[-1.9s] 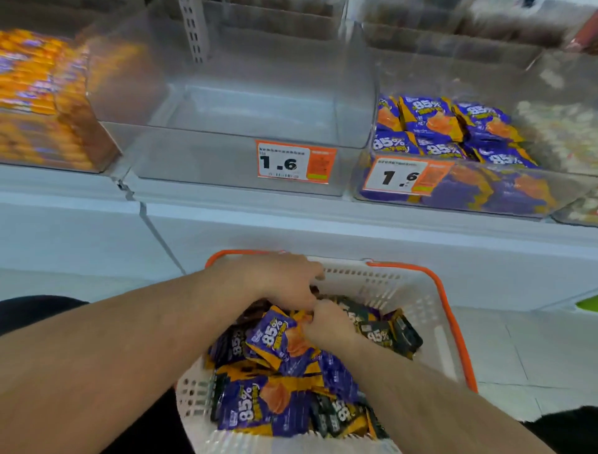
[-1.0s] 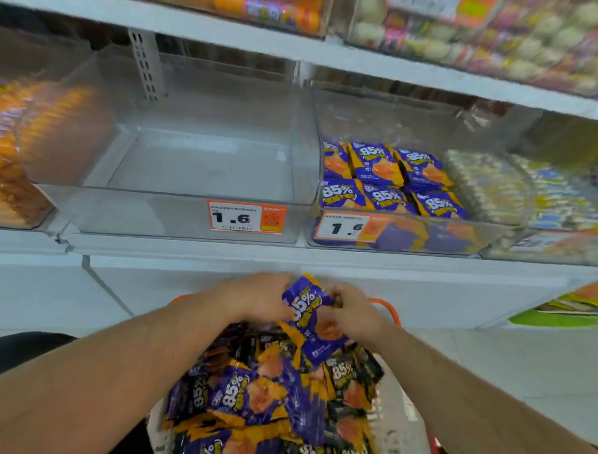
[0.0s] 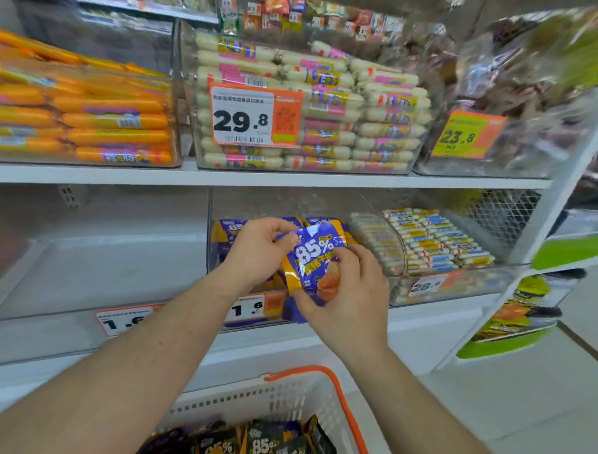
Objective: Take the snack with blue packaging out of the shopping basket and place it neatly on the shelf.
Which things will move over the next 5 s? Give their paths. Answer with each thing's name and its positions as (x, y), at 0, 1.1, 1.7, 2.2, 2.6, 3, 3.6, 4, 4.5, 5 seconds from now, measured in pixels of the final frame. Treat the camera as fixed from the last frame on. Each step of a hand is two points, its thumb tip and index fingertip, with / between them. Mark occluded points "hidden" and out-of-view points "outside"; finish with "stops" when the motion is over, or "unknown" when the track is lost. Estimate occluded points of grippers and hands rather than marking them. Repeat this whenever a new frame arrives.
blue snack packet: (316, 262) (337, 263) (332, 268) (344, 265) stops
blue snack packet: hidden hidden hidden outside outside (234, 451) (219, 369) (193, 301) (223, 244) (236, 231)
left hand: (292, 233)/(298, 232) (277, 251)/(285, 249) (266, 272)/(279, 270) (202, 385)/(218, 382) (200, 400)/(215, 392) (195, 389)/(199, 380) (209, 367)/(214, 372) (199, 285)/(200, 295) (191, 257)/(187, 263) (218, 280)/(197, 285)
right hand: (299, 287)/(335, 255) (332, 276)/(343, 261) (335, 251)/(347, 262) (235, 379)/(239, 383) outside (253, 432)/(247, 426) (260, 377)/(272, 338) (212, 355)/(235, 304) (244, 272)/(263, 251) (221, 224)/(244, 233)

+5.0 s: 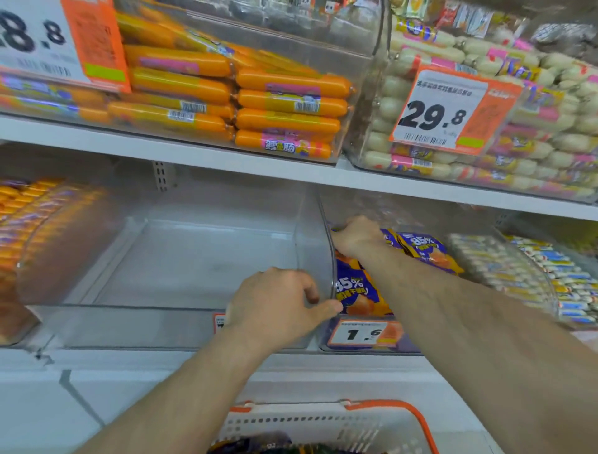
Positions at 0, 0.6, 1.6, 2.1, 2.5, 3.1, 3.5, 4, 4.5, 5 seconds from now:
blue snack packet: (342, 239) (339, 243) (345, 251) stops
blue snack packet: hidden hidden outside outside (339, 400) (400, 366) (444, 337) (382, 245) (377, 243) (384, 249)
left hand: (343, 298)/(312, 297) (338, 288)/(318, 282) (288, 446)/(276, 445) (282, 405)/(282, 380) (308, 367)/(314, 362) (375, 339)/(379, 339) (341, 313)/(340, 281) (342, 303)/(350, 273) (339, 303)/(349, 274) (317, 439)/(313, 441)
right hand: (320, 228)/(340, 241) (334, 239)/(332, 241) outside (312, 444)/(316, 447) (362, 381)/(372, 375) (344, 397)/(400, 351) (471, 321)/(389, 309) (367, 244)/(387, 231) (353, 239)/(376, 236) (355, 392)/(361, 388)

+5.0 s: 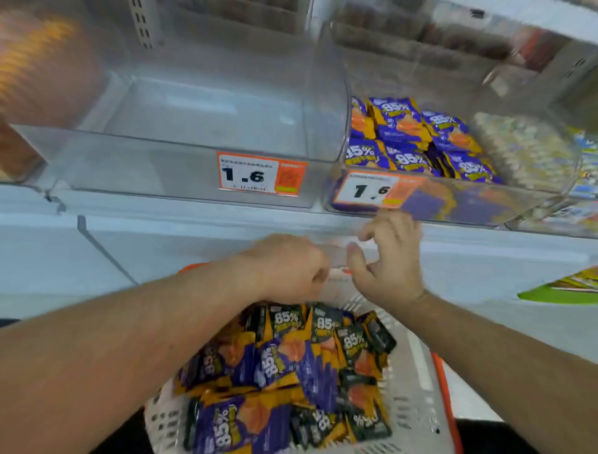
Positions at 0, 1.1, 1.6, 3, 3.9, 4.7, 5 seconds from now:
blue snack packet: (282, 359) (302, 294) (335, 250) (441, 119) (455, 127) stops
blue snack packet: hidden (293, 373) (293, 373) (293, 373) (293, 373) (281, 373) (311, 331)
left hand: (317, 277)/(314, 280) (289, 274)/(288, 243) (302, 223)/(307, 218) (354, 138)/(359, 72) (308, 289)/(308, 294) (293, 293)/(300, 288) (283, 290)/(281, 272)
right hand: (356, 241)/(362, 238) (313, 292)/(316, 288) (356, 240)/(369, 231) (448, 110)/(446, 127) (339, 250)/(354, 272) (309, 352)/(305, 351) (330, 315)/(335, 315)

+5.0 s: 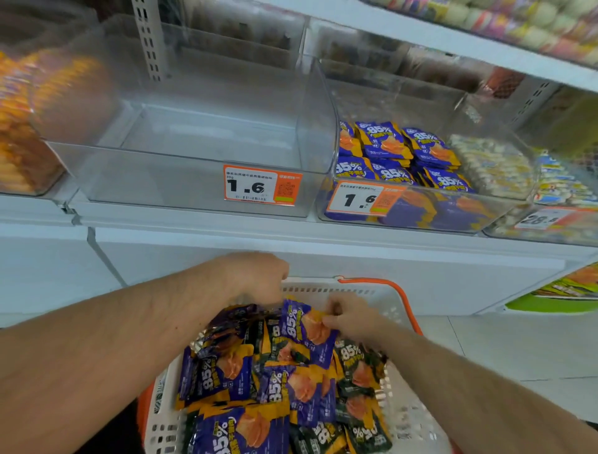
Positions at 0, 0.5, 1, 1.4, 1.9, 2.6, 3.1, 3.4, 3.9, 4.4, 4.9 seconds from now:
blue snack packet: (308, 331) (334, 257) (380, 181) (362, 151) (352, 160) (351, 163) (357, 173) stops
left hand: (282, 295)/(279, 279) (312, 231)/(315, 236) (330, 165)/(339, 185) (318, 205)/(318, 151) (318, 207)/(319, 151) (313, 210)/(319, 150) stops
right hand: (326, 321)/(331, 320) (367, 250)/(380, 232) (358, 223)/(386, 162) (340, 137)/(370, 134) (348, 183)/(353, 173) (339, 171)/(337, 146) (335, 157)/(339, 165) (331, 162)/(335, 172) (334, 154)/(336, 160) (352, 150)/(344, 155) (358, 144)/(354, 154)

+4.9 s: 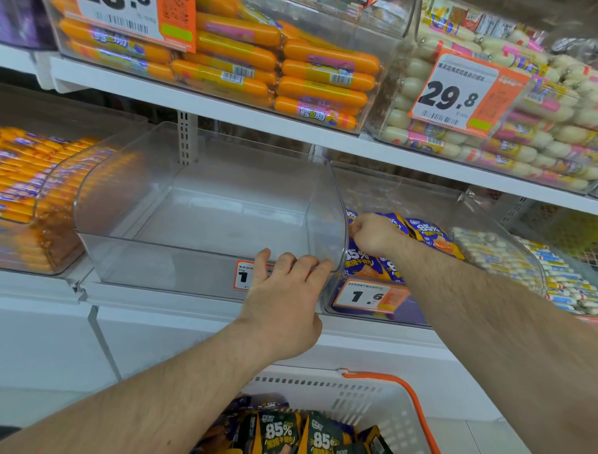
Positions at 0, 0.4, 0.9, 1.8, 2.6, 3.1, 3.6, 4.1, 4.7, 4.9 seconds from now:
blue snack packet: hidden outside outside (334, 409) (439, 270) (402, 260) (396, 260) (402, 266) stops
left hand: (320, 304)/(332, 248) (322, 382)/(324, 368) (287, 418)/(290, 402) (301, 375)/(296, 371) (352, 278)/(357, 271) (316, 325)/(339, 269) (311, 329)/(340, 267) (338, 365)/(356, 352) (300, 409)/(308, 410) (304, 408)/(312, 407)
right hand: (365, 236)/(361, 244) (365, 327)/(360, 326) outside (364, 407)/(363, 391) (408, 278)/(436, 245) (387, 255)/(414, 246) (389, 265)/(404, 273) (389, 278)/(390, 274) outside outside

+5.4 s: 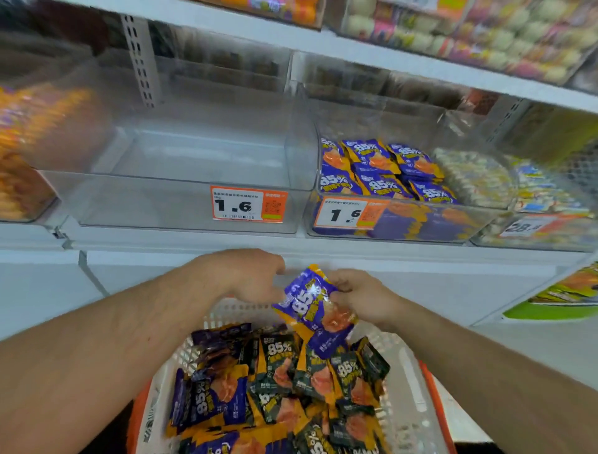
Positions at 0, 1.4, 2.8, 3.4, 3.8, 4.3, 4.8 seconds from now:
blue snack packet: (316, 310) (425, 188) (434, 193) (434, 193) (434, 193) (434, 193) hidden
blue snack packet: hidden hidden outside (261, 408) (293, 295) (343, 183) (348, 125)
left hand: (287, 293)/(284, 272) (328, 244)/(346, 199) (246, 344)/(246, 345) (246, 328)/(257, 314) (270, 281)/(272, 277) (314, 175)/(319, 167) (321, 173)/(313, 133)
right hand: (336, 301)/(322, 298) (410, 189)/(433, 202) (224, 421)/(241, 408) (275, 389)/(279, 382) (317, 281)/(324, 267) (322, 239)/(359, 188) (331, 131)/(347, 139)

